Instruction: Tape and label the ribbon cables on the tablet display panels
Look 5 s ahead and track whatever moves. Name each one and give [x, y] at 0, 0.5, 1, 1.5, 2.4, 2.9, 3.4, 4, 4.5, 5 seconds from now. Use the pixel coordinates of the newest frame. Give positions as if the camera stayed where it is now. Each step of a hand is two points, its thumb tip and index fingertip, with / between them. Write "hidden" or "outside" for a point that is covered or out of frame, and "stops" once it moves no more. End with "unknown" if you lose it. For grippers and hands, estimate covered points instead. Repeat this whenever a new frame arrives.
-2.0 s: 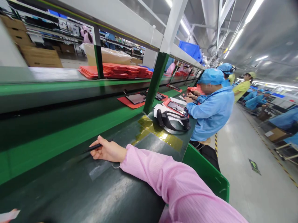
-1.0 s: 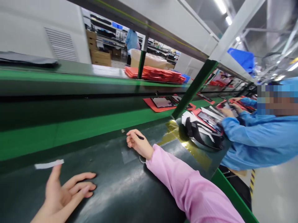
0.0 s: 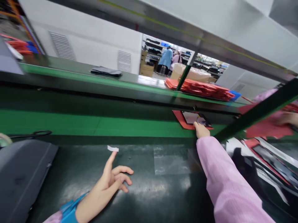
black tweezers: hidden hidden [128, 150] [161, 147] [160, 148] [173, 165] [154, 148] [166, 198] [162, 210] [160, 216]
tablet display panel: [195, 118] [185, 119] [131, 147] [119, 151] [139, 177] [148, 198] [134, 172] [133, 167] stops
red bubble wrap pouch: [187, 121] [178, 118] [103, 148] [107, 159] [115, 175] [126, 178] [138, 181] stops
white tape strip: [113, 149] [114, 145] [63, 155] [60, 145] [83, 137] [99, 137] [42, 168] [129, 214] [121, 194] [131, 203]
left hand: [123, 172]/[112, 149] [123, 169]/[113, 149] [108, 165]/[81, 147] [104, 148]/[81, 138] [114, 158]/[94, 134] [117, 160]/[104, 138] [89, 171]/[58, 160] [114, 219]/[129, 195] [113, 217]/[120, 174] [115, 214]/[129, 180]
right hand: [190, 128]/[192, 125] [186, 124]/[183, 124] [130, 153]/[123, 159] [144, 151]/[153, 155] [148, 153]/[159, 147] [160, 164]/[171, 164] [142, 148]/[154, 146] [163, 191]/[158, 194] [160, 207]/[161, 213] [156, 218]/[153, 207]

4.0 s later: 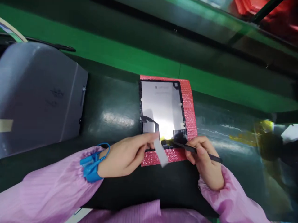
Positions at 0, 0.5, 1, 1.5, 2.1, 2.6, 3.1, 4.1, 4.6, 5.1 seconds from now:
black tweezers: [198, 151] [189, 157] [190, 162] [191, 167] [190, 165] [190, 164] [187, 163] [188, 134] [189, 121] [168, 110]
white tape strip: [160, 152] [154, 136] [166, 147] [168, 147] [168, 153] [169, 159] [164, 177] [170, 139] [172, 124] [154, 113]
left hand: [144, 149]/[163, 138] [142, 146]/[157, 116] [144, 145]/[164, 125] [145, 145]/[164, 128] [144, 145]/[162, 124] [145, 145]/[163, 124] [145, 148]/[164, 138] [149, 153]/[166, 148] [148, 124]/[157, 112] [139, 117]/[152, 108]
right hand: [196, 145]/[188, 145] [187, 154]/[187, 158] [183, 161]/[182, 153] [183, 162]/[174, 152] [180, 161]/[170, 155] [178, 160]/[168, 155] [178, 159]/[167, 154] unknown

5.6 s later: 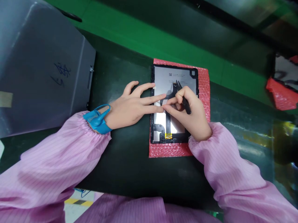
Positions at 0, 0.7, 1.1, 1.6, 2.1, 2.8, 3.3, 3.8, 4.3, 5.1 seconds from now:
black tweezers: [183, 98] [193, 70] [254, 95] [297, 83] outside [269, 132] outside [267, 128] [237, 127] [242, 146]
tablet display panel: [175, 103] [175, 103] [176, 97] outside outside outside outside outside outside hidden
red bubble wrap pouch: [179, 110] [179, 110] [182, 108] [170, 20] [138, 13] [138, 13] [138, 13] [138, 13] [138, 13] hidden
tablet display panel: [286, 72] [286, 72] [286, 72] [270, 62] [254, 77] [214, 113] [238, 112] [174, 116] [170, 115] [173, 112]
red bubble wrap pouch: [282, 92] [282, 92] [282, 92] [258, 81] [243, 50] [180, 88] [176, 124] [179, 123] [175, 122] [176, 116]
left hand: [143, 105]/[164, 111] [150, 114]/[165, 113] [164, 143]/[185, 132] [168, 52]/[179, 25] [231, 129]/[234, 111] [194, 99]/[186, 94] [164, 116]/[161, 113] [163, 109]/[156, 99] [160, 107]/[149, 97] [159, 143]/[169, 132]
right hand: [164, 107]/[181, 107] [169, 80]/[181, 73] [234, 96]/[245, 98] [278, 92]/[278, 87] [276, 71]/[278, 75] [243, 130]/[255, 130] [281, 135]/[297, 138] [229, 125]/[240, 131] [222, 122]/[223, 122] [228, 137]/[225, 135]

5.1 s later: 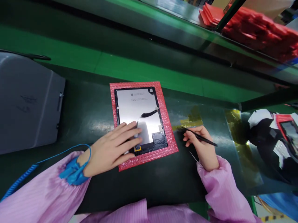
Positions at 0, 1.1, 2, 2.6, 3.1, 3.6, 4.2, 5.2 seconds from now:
black tweezers: [199, 136] [169, 157] [162, 158] [163, 158] [172, 153] [172, 154] [170, 171] [157, 126]
white tape strip: outside outside outside outside outside hidden hidden [141, 128]
left hand: [132, 149]/[140, 138] [131, 160]/[141, 147] [129, 160]/[140, 151] [130, 159]/[139, 155] [122, 173]/[134, 152] unknown
right hand: [187, 131]/[188, 131] [152, 153]/[159, 158] [146, 153]/[151, 159] [146, 152]/[152, 158] [159, 145]/[163, 150] [157, 148]/[162, 152] [160, 167]/[154, 162] [137, 130]/[153, 129]

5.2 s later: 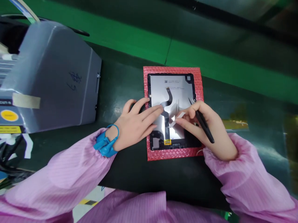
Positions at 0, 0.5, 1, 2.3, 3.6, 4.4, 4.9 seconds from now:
black tweezers: [202, 121] [178, 111] [178, 110] [245, 131] [276, 130] [243, 145] [251, 143]
tablet display panel: [173, 111] [173, 111] [173, 111] [176, 105] [193, 26] stops
red bubble wrap pouch: [175, 114] [175, 114] [175, 114] [181, 109] [189, 29] stops
white tape strip: [177, 119] [162, 109] [162, 108] [161, 106] hidden hidden hidden
clear film with yellow tape pieces: [228, 119] [228, 119] [228, 119] [237, 128] [206, 122] [199, 122] [200, 122]
left hand: [154, 123]/[162, 110] [151, 121]/[159, 109] [151, 122]/[160, 115] [167, 146]/[185, 133] [189, 132]/[204, 123] stops
right hand: [175, 121]/[193, 123] [160, 110]/[174, 111] [160, 109]/[174, 110] [226, 122]/[236, 122] [268, 117]/[252, 118] [221, 134]/[228, 142] [231, 134]/[234, 142]

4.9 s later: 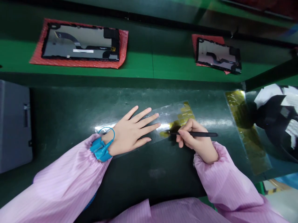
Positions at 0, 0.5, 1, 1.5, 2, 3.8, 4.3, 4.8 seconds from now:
black tweezers: [195, 134] [195, 130] [190, 138] [188, 139] [213, 122] [288, 128] [173, 143] [152, 142]
tablet display panel: [218, 55] [218, 55] [218, 55] [218, 55] [218, 55] [126, 100] [115, 116] [116, 114]
red bubble wrap pouch: [211, 51] [211, 51] [211, 51] [211, 51] [211, 51] [160, 115] [136, 123] [135, 119]
clear film with yellow tape pieces: [156, 126] [156, 125] [153, 123] [153, 123] [154, 122] [197, 121] stops
left hand: [150, 138]/[161, 125] [150, 138]/[161, 125] [160, 143]/[168, 130] [158, 139]/[157, 142] [156, 145]/[166, 130] [94, 70]/[99, 76] [84, 121]/[68, 98] [109, 153]/[124, 145]
right hand: [177, 131]/[184, 136] [183, 125]/[191, 131] [178, 135]/[185, 140] [174, 139]/[179, 139] [207, 113]/[207, 121] [291, 109]/[270, 118] [163, 134]/[159, 137] [140, 144]/[145, 142]

